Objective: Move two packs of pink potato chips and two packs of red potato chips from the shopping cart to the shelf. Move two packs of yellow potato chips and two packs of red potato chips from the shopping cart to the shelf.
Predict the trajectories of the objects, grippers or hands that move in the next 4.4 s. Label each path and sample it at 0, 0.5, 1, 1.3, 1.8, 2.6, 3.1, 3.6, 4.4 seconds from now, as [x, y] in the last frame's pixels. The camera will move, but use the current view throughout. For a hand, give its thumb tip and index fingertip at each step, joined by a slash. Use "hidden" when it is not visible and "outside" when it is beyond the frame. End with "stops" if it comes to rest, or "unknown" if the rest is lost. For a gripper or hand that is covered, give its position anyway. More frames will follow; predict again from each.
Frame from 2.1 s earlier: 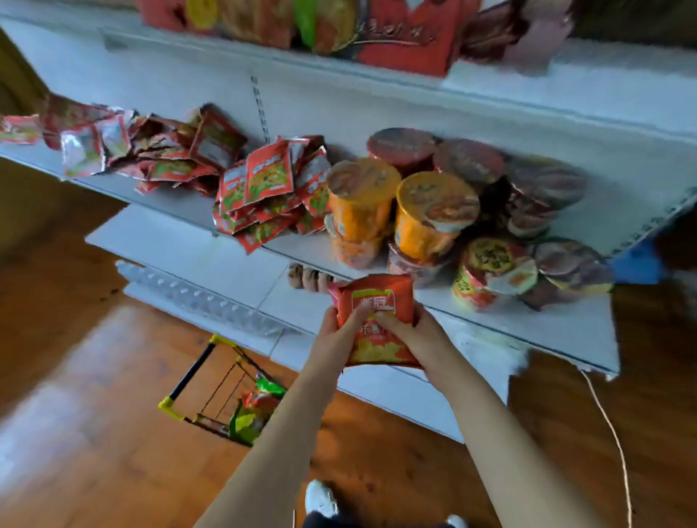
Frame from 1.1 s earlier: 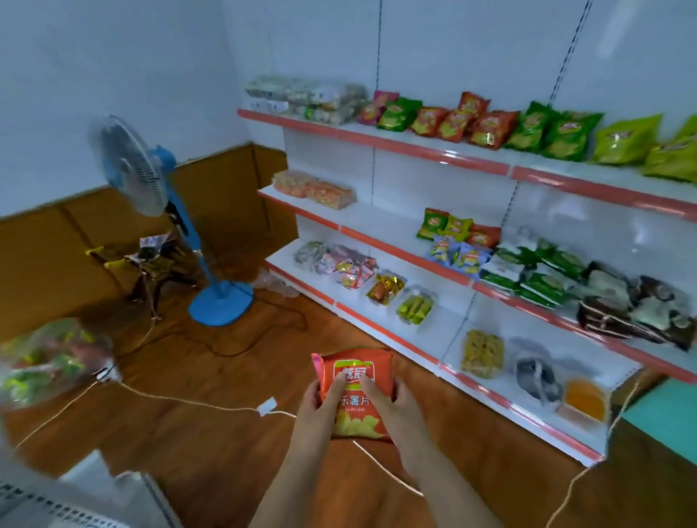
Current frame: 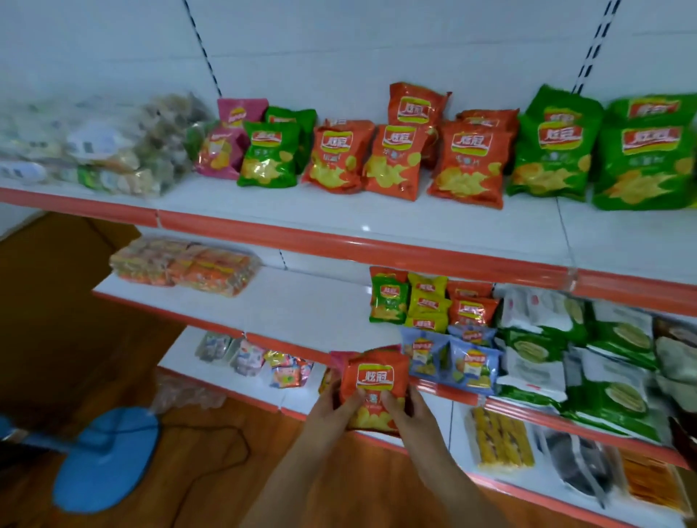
red and pink chip bags: [374, 388] [371, 326] [382, 333] [379, 332] [366, 318] hidden hidden hidden hidden
left hand: [364, 386]/[353, 374] [365, 324]/[363, 318] [383, 344]/[382, 333] [378, 346]/[360, 328] [375, 322]/[374, 305] unknown
right hand: [381, 389]/[392, 373] [369, 331]/[383, 325] [373, 345]/[395, 337] [369, 355]/[397, 342] [405, 345]/[439, 336] unknown

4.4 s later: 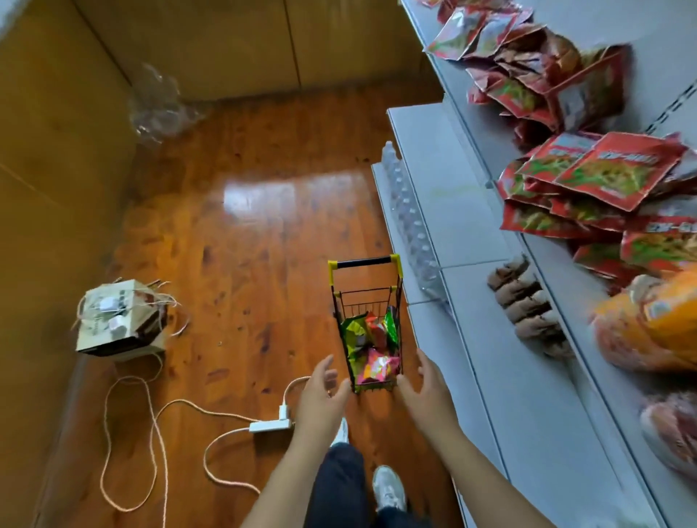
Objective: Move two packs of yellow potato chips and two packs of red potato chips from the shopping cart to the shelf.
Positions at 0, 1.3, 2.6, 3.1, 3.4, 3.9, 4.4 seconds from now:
yellow chip bag: [355, 331] [363, 325] [373, 302] [411, 230] [465, 163] [437, 143] [576, 239]
red chip bag: [376, 330] [372, 314] [375, 273] [378, 193] [388, 146] [391, 96] [568, 135]
left hand: [347, 378]/[332, 354] [369, 334]/[359, 332] [374, 294]/[367, 289] [389, 209]/[386, 207] [380, 158]/[374, 154] [404, 42]/[409, 80] [606, 213]/[585, 185]
right hand: [398, 373]/[418, 346] [377, 325]/[377, 317] [378, 291]/[376, 289] [417, 216]/[413, 214] [476, 150]/[469, 152] [459, 116]/[460, 97] [607, 208]/[629, 203]

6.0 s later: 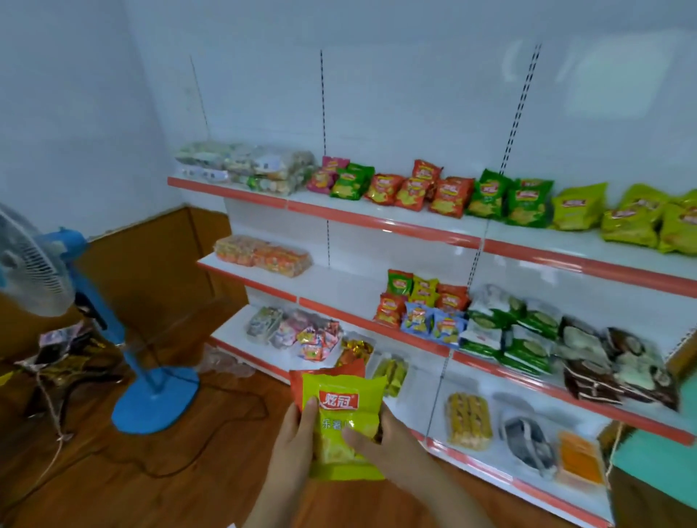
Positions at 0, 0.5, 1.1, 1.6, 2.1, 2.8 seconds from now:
yellow chip bag: [343, 426] [358, 304] [358, 281] [369, 280] stops
red chip bag: [298, 390] [337, 292] [356, 274] [373, 269] stops
right hand: [339, 425]/[348, 400] [354, 300]/[362, 301] [363, 282]/[367, 282] [371, 281]/[385, 279] [365, 300]/[373, 286] [377, 310]/[390, 307]

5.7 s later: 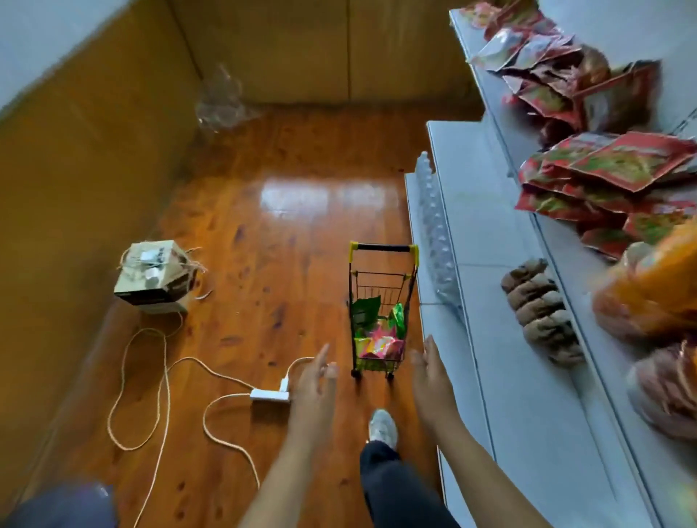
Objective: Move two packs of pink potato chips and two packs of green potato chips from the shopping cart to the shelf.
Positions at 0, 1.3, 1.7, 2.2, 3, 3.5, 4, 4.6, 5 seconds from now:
pink and lime-green chip bags: [380, 345] [378, 335] [376, 331] [377, 331] [381, 315] [377, 305] [381, 289] [431, 243] outside
left hand: [339, 359]/[334, 341] [369, 339]/[368, 337] [362, 336]/[364, 336] [365, 335]/[365, 335] [373, 308]/[376, 310] [365, 299]/[372, 305] [381, 291]/[382, 289] [432, 241]/[428, 242] outside
right hand: [413, 347]/[429, 329] [376, 340]/[388, 324] [378, 333]/[383, 321] [390, 334]/[384, 320] [387, 305]/[400, 292] [380, 296]/[409, 298] [383, 279]/[419, 274] [433, 238]/[435, 245] outside

